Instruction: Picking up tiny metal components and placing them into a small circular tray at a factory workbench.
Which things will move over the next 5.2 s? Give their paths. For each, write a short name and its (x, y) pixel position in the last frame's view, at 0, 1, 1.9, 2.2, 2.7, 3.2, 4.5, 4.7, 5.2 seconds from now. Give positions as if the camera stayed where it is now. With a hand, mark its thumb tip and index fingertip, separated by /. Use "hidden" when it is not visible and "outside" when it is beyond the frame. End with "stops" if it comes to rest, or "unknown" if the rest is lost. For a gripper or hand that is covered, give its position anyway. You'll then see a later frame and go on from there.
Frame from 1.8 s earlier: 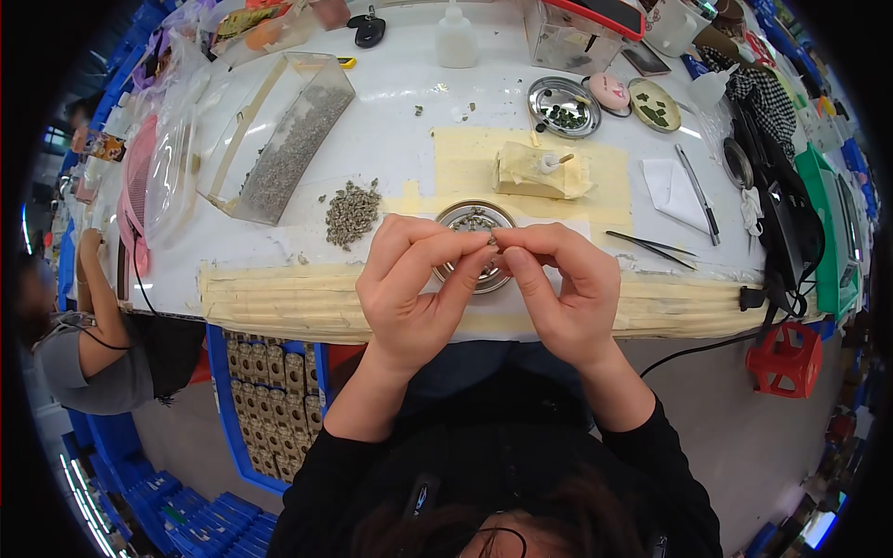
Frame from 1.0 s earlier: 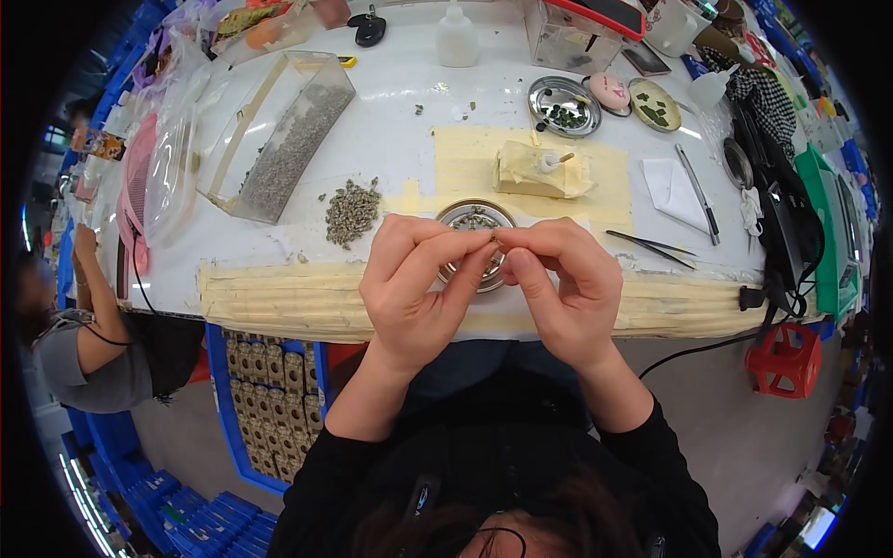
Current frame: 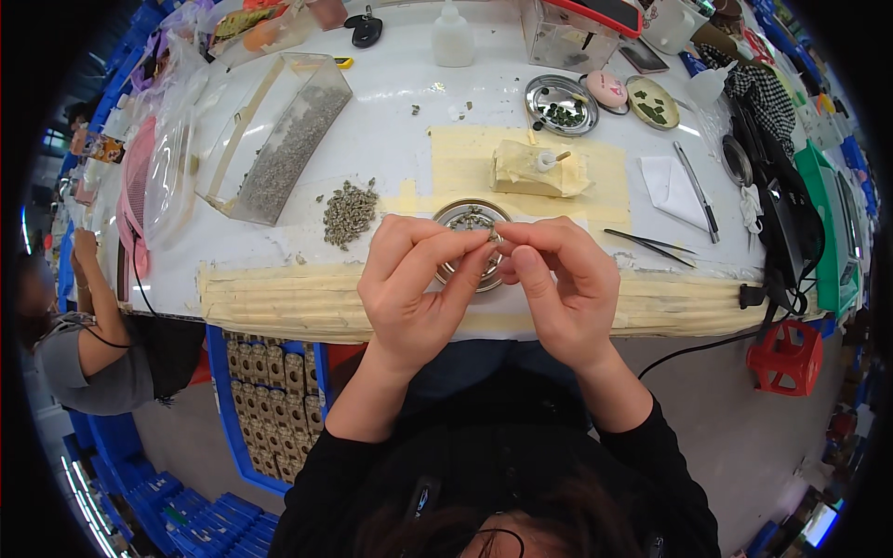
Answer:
left hand: (484, 249)/(477, 233) (488, 258)/(491, 239) (482, 248)/(480, 235) (480, 248)/(477, 236) (494, 262)/(498, 249) (489, 258)/(490, 245) (490, 259)/(488, 240) stops
right hand: (512, 253)/(503, 230) (503, 259)/(495, 243) (501, 252)/(501, 233) (503, 250)/(500, 231) (506, 256)/(498, 246) (513, 246)/(507, 247) (512, 246)/(504, 254) (518, 241)/(504, 240) (509, 248)/(492, 238)

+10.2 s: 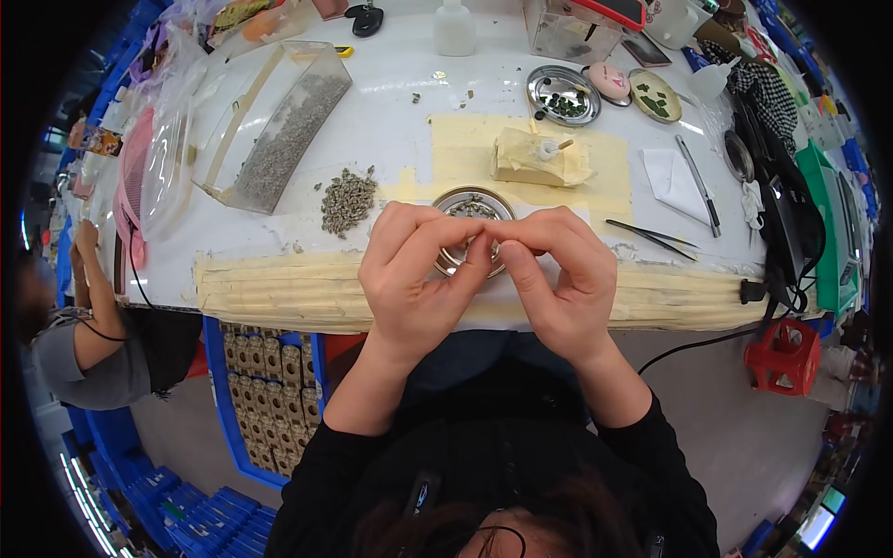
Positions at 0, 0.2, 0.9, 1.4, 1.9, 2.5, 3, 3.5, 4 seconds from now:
tiny metal component: (486, 229) (487, 225) (500, 232) (490, 228) (502, 231) (508, 242) (504, 235) (506, 235) (511, 241)
left hand: (480, 238)/(476, 224) (478, 238)/(471, 224) (488, 243)/(486, 231) (481, 241)/(474, 229) (490, 245)/(487, 234) (495, 251)/(495, 239) (491, 246)/(488, 235) (492, 246)/(490, 232) (498, 252)/(497, 231)
right hand: (503, 246)/(498, 225) (503, 244)/(495, 220) (505, 241)/(507, 231) (500, 243)/(495, 216) (507, 238)/(512, 234) (510, 234)/(503, 232) (521, 226)/(506, 229) (518, 230)/(511, 233) (518, 231)/(510, 243)

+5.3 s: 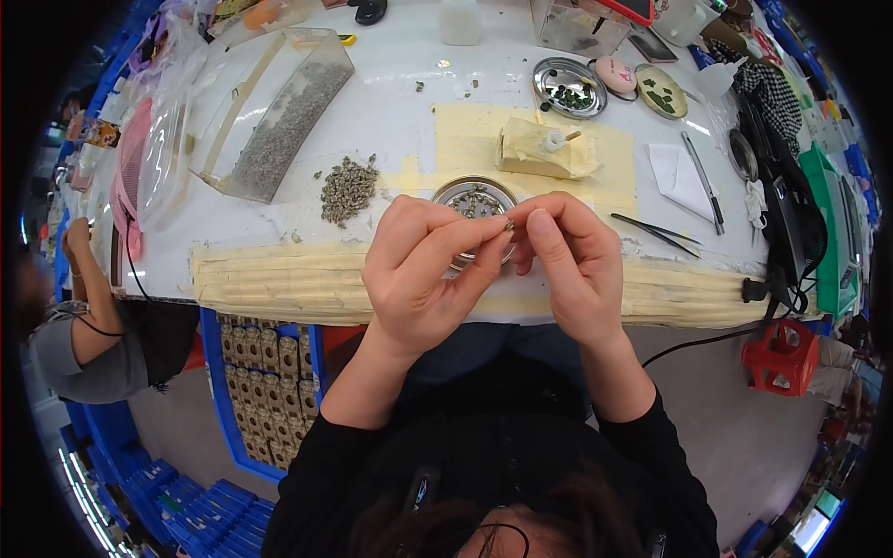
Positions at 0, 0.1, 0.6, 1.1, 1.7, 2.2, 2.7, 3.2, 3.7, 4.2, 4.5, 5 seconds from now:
tiny metal component: (509, 225) (508, 225) (508, 225) (509, 225) (485, 221) hidden hidden hidden hidden hidden hidden hidden
left hand: (493, 235)/(493, 221) (494, 235)/(494, 221) (494, 235)/(493, 222) (494, 235)/(493, 221) (472, 235)/(470, 222) (454, 236)/(456, 222) (364, 198)/(359, 189) (374, 194)/(367, 185) (499, 229)/(503, 214) (494, 239)/(497, 222) (488, 240)/(494, 221) (495, 245)/(502, 218)
right hand: (531, 220)/(507, 220) (533, 218)/(507, 218) (529, 220)/(507, 219) (527, 222)/(505, 221) (558, 206)/(532, 203) (549, 211)/(527, 206) (546, 210)/(526, 208) (544, 211)/(524, 209) (524, 223)/(514, 218) (515, 234)/(512, 233) (516, 233)/(512, 229) (515, 236)/(504, 232)

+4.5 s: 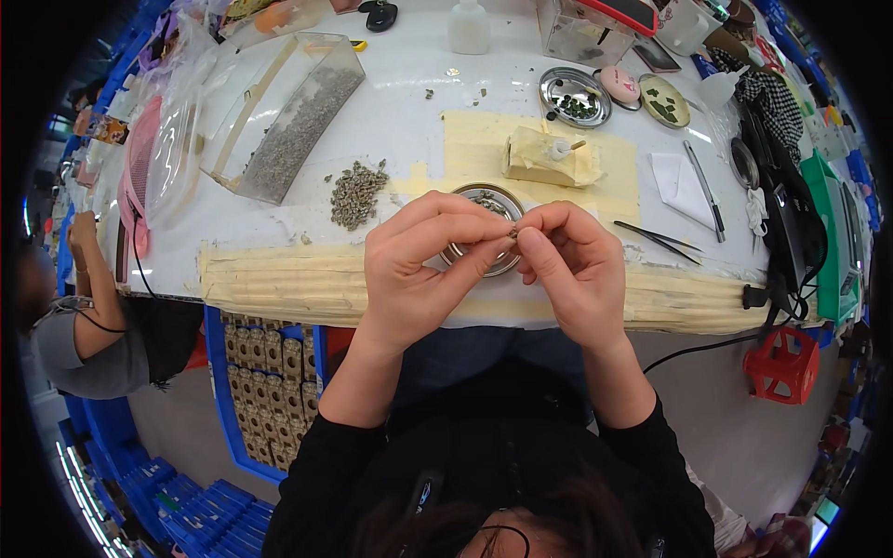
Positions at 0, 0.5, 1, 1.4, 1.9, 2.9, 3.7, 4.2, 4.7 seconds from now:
thin glue applicator needle: (576, 145) (576, 145) (576, 145) (576, 145) (576, 145) (576, 145) (576, 145) (576, 145) (591, 161)
right hand: (522, 239)/(518, 235) (521, 242)/(510, 238) (522, 239)/(509, 241) (520, 241)/(512, 246) (515, 235)/(522, 228) (517, 235)/(523, 228) (525, 233)/(516, 226) (596, 157)/(604, 140) (598, 166)/(607, 159)

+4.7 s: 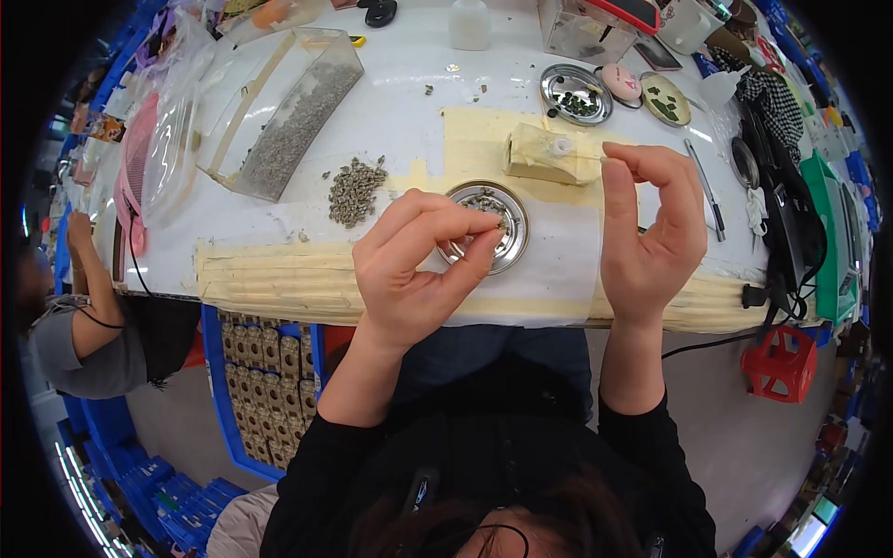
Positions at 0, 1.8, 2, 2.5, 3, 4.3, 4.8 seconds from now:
thin glue applicator needle: (593, 159) (576, 204) (603, 151) (579, 142) stops
right hand: (601, 163)/(610, 157) (586, 193)/(588, 189) (616, 151)/(622, 151) (565, 186)/(560, 180) (527, 213)/(506, 223) (507, 243)/(497, 228) (499, 241)/(498, 213)

